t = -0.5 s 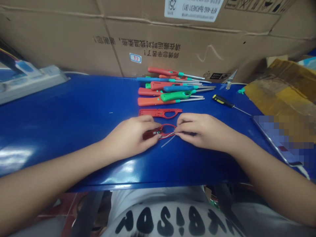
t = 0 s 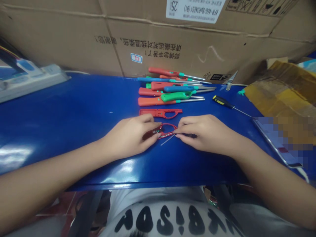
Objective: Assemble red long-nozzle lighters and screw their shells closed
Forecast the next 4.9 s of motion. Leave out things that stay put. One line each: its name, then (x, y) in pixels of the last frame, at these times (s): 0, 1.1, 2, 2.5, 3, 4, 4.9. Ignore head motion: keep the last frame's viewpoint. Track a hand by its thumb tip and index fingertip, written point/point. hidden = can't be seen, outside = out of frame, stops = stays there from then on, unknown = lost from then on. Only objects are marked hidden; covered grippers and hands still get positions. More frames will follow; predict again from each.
small green plastic trigger: (241, 92) (241, 92) (245, 89) (232, 94) (205, 104) (186, 120) (186, 115)
left hand: (159, 134)/(162, 127) (157, 135)/(166, 127) (157, 132)/(162, 129) (156, 132)/(157, 133) (153, 130)/(158, 128) (155, 133)/(161, 126) (157, 134)/(161, 128)
right hand: (178, 135)/(176, 138) (206, 99)/(201, 90) (238, 94)/(238, 87) (232, 91)/(235, 89) (200, 100)/(193, 102) (185, 120)/(184, 122) (187, 117)/(190, 118)

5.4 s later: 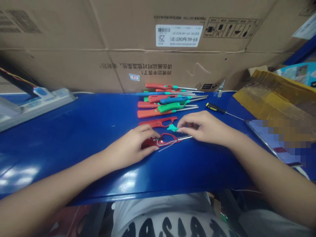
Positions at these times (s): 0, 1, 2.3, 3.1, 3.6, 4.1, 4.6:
small green plastic trigger: (172, 128) (163, 140) (167, 141) stops
small clear gas canister: (220, 92) (220, 92) (220, 92) hidden hidden hidden (159, 130)
left hand: (157, 147)/(161, 139) (160, 147)/(160, 141) (161, 154)/(166, 133) (156, 147)/(166, 135) (158, 147)/(168, 135) (158, 148)/(168, 136) (159, 133)/(162, 139)
right hand: (179, 130)/(180, 132) (172, 141)/(174, 145) (191, 109)/(189, 105) (212, 89)/(216, 86) (213, 93)/(218, 90) (213, 87)/(217, 83) (160, 137)/(166, 139)

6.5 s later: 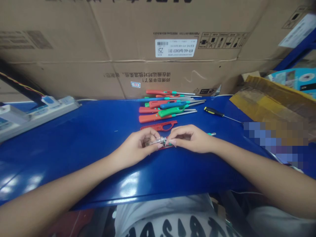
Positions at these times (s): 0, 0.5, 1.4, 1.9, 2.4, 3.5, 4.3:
right hand: (170, 144)/(168, 146) (170, 139)/(166, 134) (169, 142)/(166, 142) (169, 141)/(166, 143) (168, 142)/(167, 145) stops

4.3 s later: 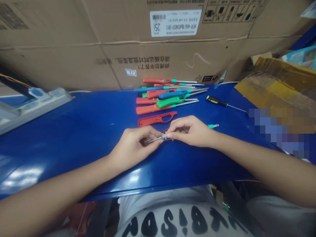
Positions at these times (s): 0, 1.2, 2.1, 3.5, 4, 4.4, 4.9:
right hand: (167, 137)/(167, 139) (168, 134)/(168, 136) (165, 135)/(168, 135) (167, 132)/(165, 133) (168, 125)/(166, 126) (168, 125)/(166, 126) (167, 133)/(165, 131)

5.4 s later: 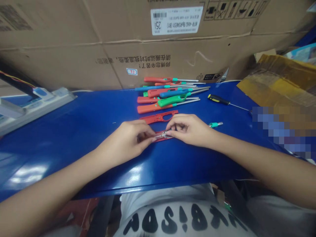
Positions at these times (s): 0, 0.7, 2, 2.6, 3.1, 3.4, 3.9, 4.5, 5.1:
right hand: (166, 133)/(167, 133) (168, 132)/(165, 132) (169, 139)/(167, 133) (170, 139)/(167, 133) (171, 139)/(166, 134) (171, 139)/(168, 134) (180, 127)/(178, 126) (181, 134)/(180, 133) (181, 131)/(179, 132)

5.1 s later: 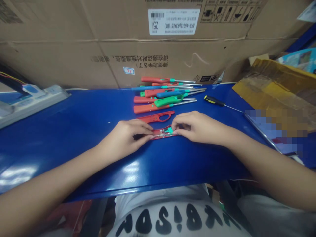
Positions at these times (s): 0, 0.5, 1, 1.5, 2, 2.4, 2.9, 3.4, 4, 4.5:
red lighter shell cover half: (156, 117) (156, 117) (156, 117) (156, 117) (156, 117) (158, 118) (162, 114) (163, 129) (162, 131) (160, 128)
left hand: (154, 137)/(156, 136) (154, 137)/(155, 135) (153, 137)/(154, 135) (154, 137)/(154, 135) (152, 136)/(153, 134) (153, 135)/(154, 130) (147, 126)/(153, 115) (148, 138)/(151, 130) (149, 139)/(151, 134) (153, 135)/(152, 128)
right hand: (177, 131)/(175, 133) (182, 131)/(176, 131) (182, 133)/(182, 134) (182, 129)/(181, 125) (184, 130)/(188, 128) (177, 118)/(174, 120) (175, 110)/(177, 109) (172, 134)/(168, 124) (171, 136)/(168, 127) (170, 129)/(168, 126)

